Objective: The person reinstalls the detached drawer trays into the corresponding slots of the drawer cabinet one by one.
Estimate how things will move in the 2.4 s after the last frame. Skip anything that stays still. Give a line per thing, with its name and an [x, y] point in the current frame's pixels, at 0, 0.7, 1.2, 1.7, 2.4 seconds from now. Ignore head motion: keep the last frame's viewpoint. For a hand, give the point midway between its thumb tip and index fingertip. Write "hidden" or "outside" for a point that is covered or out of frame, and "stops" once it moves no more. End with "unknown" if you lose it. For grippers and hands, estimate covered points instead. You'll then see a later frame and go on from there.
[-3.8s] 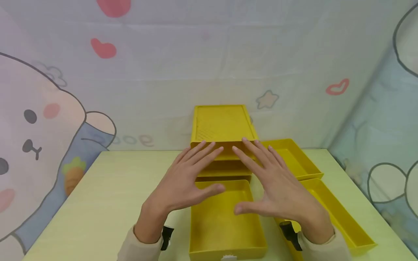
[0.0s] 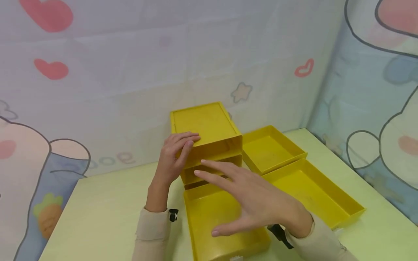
right hand: [204, 198] [212, 216] [219, 229] [223, 245] unknown

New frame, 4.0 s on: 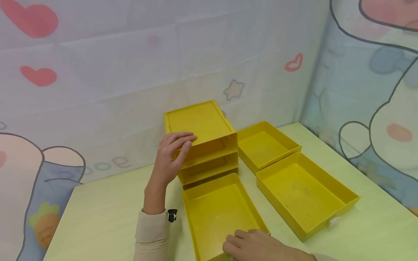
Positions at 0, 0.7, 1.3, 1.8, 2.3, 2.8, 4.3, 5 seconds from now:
right hand: outside outside outside outside outside outside [228, 258] [228, 258]

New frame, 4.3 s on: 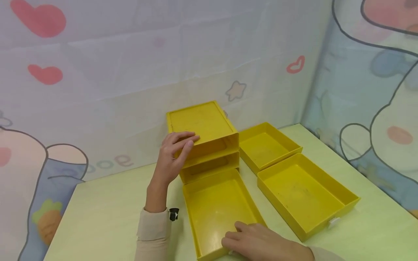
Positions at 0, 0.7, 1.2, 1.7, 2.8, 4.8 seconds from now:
yellow drawer tray with white knob: [221, 211] [222, 208] [221, 208] hidden [220, 201] [217, 195]

